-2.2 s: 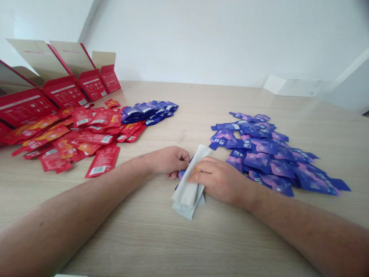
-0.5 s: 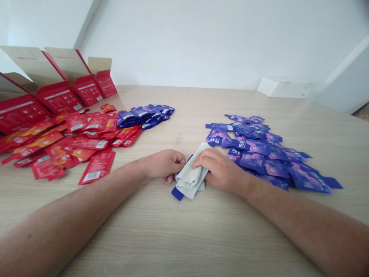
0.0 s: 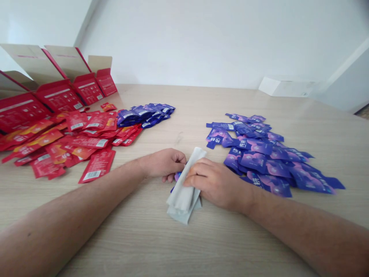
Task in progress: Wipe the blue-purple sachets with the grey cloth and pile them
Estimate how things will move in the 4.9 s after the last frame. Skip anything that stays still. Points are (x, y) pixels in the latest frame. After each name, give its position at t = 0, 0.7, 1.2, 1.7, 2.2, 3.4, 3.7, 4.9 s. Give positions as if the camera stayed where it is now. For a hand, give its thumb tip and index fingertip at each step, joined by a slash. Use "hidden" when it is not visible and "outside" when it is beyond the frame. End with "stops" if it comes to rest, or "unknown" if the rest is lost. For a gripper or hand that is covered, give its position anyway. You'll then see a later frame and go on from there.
folded grey cloth: (183, 193) (185, 195) (188, 182) (185, 190) (184, 194) (190, 179) (184, 198) (191, 176)
blue-purple sachet: (177, 178) (178, 178) (189, 160) (179, 175) (178, 177) (190, 158) (178, 178) (178, 193)
right hand: (195, 183)/(187, 182) (195, 184)/(186, 184) (195, 182)/(186, 180) (194, 185)/(185, 183) (195, 185)/(186, 183) (199, 177)/(189, 176) (194, 188)/(186, 188) (199, 175)/(189, 173)

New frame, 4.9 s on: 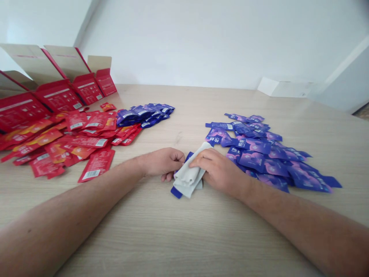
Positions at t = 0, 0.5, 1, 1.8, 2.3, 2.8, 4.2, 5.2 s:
folded grey cloth: (190, 175) (188, 180) (181, 199) (216, 135) (204, 147) (186, 176) (178, 199) (178, 194)
blue-purple sachet: (177, 192) (189, 159) (180, 173) (190, 162) (187, 172) (189, 196) (178, 176) (190, 161)
left hand: (188, 168)/(183, 172) (188, 169)/(183, 173) (189, 167)/(184, 171) (182, 162)/(184, 161) (187, 164)/(187, 157) (185, 169)/(185, 172) (189, 167)/(186, 171) (188, 165)/(186, 170)
right hand: (198, 174)/(188, 172) (198, 176)/(188, 174) (194, 188)/(184, 187) (216, 138)/(215, 129) (209, 149)/(208, 147) (198, 172)/(188, 171) (190, 190)/(181, 189) (190, 187)/(181, 185)

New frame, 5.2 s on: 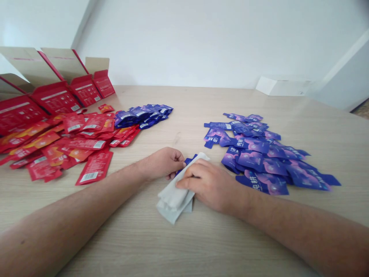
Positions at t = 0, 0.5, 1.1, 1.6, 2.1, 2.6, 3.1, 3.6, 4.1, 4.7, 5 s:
folded grey cloth: (176, 195) (175, 207) (181, 184) (175, 204) (175, 206) (180, 184) (178, 195) (178, 192) (182, 181) (180, 185) (179, 192)
blue-purple sachet: (188, 162) (178, 176) (189, 161) (177, 175) (177, 176) (189, 161) (179, 172) (180, 171) (189, 161) (188, 161) (181, 171)
right hand: (188, 188)/(179, 186) (187, 194)/(178, 193) (191, 184)/(181, 181) (188, 193)/(178, 193) (187, 195)/(179, 195) (191, 184)/(181, 182) (191, 186)/(182, 184) (192, 186)/(181, 184) (196, 180)/(184, 177) (195, 181)/(184, 179) (194, 184)/(183, 182)

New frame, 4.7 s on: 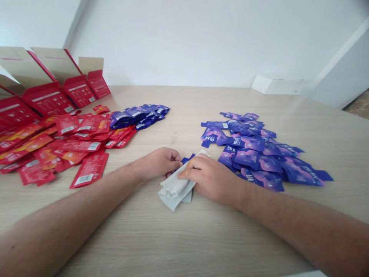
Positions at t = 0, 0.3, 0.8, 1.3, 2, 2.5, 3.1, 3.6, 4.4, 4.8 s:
folded grey cloth: (177, 185) (176, 192) (180, 181) (175, 194) (178, 187) (177, 190) (177, 192) (179, 185) (181, 182) (178, 188)
blue-purple sachet: (185, 161) (177, 171) (185, 160) (176, 172) (185, 161) (178, 171) (177, 172) (185, 162) stops

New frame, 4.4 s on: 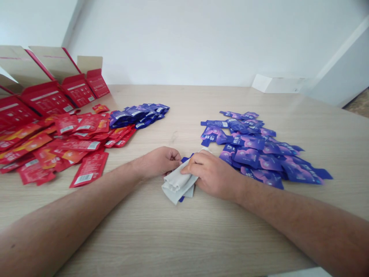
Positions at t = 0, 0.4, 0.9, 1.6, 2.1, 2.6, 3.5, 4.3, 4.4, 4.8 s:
folded grey cloth: (180, 180) (177, 186) (179, 181) (179, 181) (177, 184) (181, 179) (175, 190) (176, 186) (179, 181) (177, 184)
blue-purple sachet: (184, 160) (184, 161) (184, 160) (184, 160) (184, 161) (184, 160) (176, 172) (183, 161) stops

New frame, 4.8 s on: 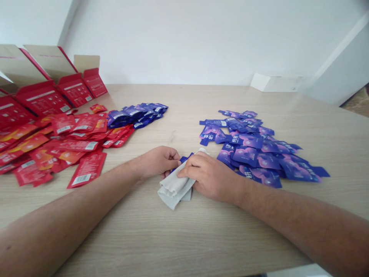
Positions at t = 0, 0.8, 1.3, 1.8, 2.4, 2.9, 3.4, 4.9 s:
folded grey cloth: (176, 184) (173, 194) (176, 186) (179, 179) (167, 201) (169, 208) (180, 178) (180, 178)
blue-purple sachet: (183, 160) (174, 172) (182, 161) (183, 159) (171, 175) (172, 176) (183, 159) (182, 159)
right hand: (193, 179)/(180, 176) (189, 185)/(177, 183) (190, 181)/(179, 179) (191, 178)/(179, 175) (184, 190)/(172, 189) (183, 193)/(172, 193) (192, 177)/(180, 175) (192, 176)/(181, 174)

